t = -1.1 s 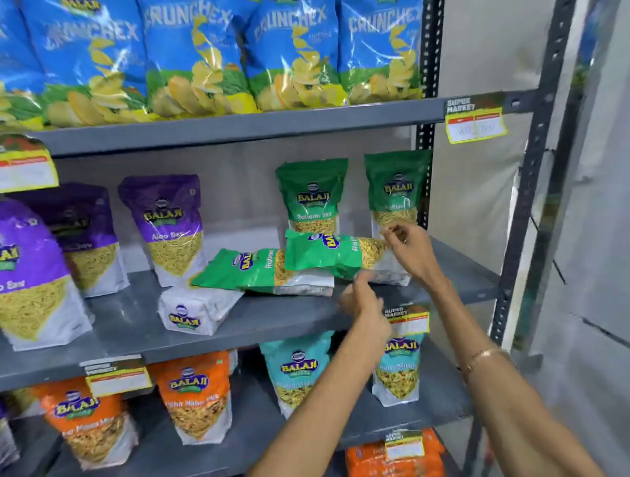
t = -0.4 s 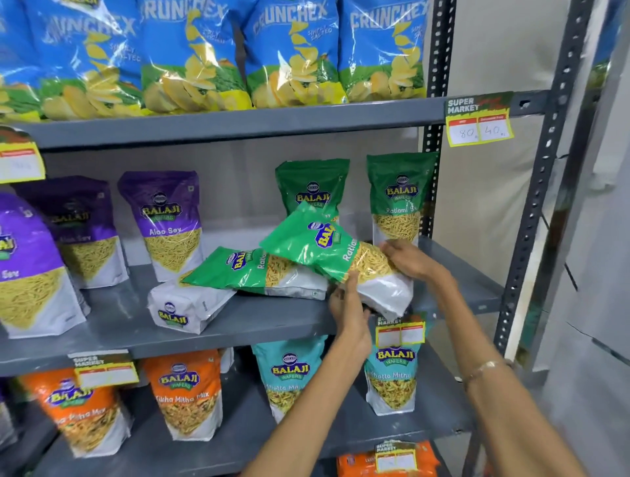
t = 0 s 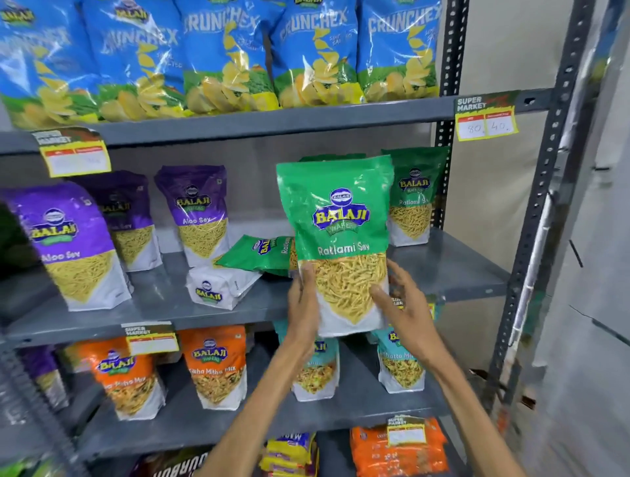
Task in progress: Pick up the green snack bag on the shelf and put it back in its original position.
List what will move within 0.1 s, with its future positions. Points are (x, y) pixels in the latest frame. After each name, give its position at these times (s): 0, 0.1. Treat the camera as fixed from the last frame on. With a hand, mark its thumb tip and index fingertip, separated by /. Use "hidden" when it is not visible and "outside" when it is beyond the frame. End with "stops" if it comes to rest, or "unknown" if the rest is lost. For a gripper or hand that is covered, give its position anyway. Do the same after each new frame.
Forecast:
left hand: (311, 260)/(314, 259) (293, 254)/(291, 246)

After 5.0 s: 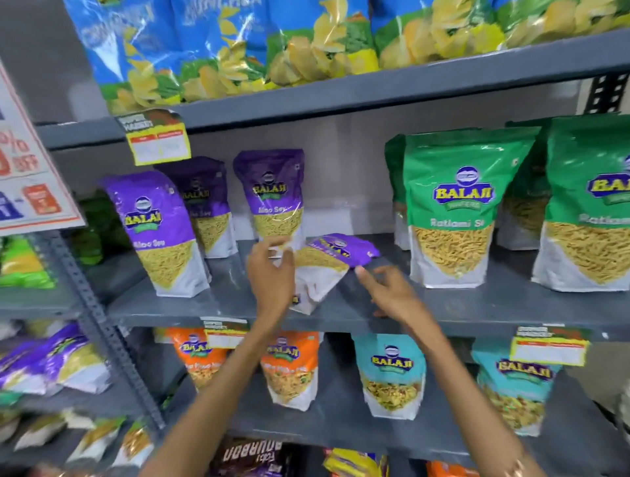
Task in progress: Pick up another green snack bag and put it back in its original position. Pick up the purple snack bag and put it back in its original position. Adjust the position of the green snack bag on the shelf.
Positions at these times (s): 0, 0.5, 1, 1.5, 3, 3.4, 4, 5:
purple Aloo Sev snack bag: (320, 268) (316, 270) (276, 235) (219, 211) (260, 226) (258, 228) (252, 229) (252, 229)
left hand: (288, 248)/(288, 241) (298, 273)/(296, 274) (255, 311)/(240, 265) (198, 316)/(164, 256) (249, 303)/(246, 261) (249, 301)/(247, 257) (253, 291)/(223, 264) (434, 291)/(423, 255)
right hand: (356, 268)/(362, 281) (313, 273)/(319, 266) (272, 295)/(299, 250) (214, 304)/(246, 242) (269, 294)/(284, 258) (268, 291)/(283, 255) (287, 294)/(293, 270) (450, 274)/(472, 243)

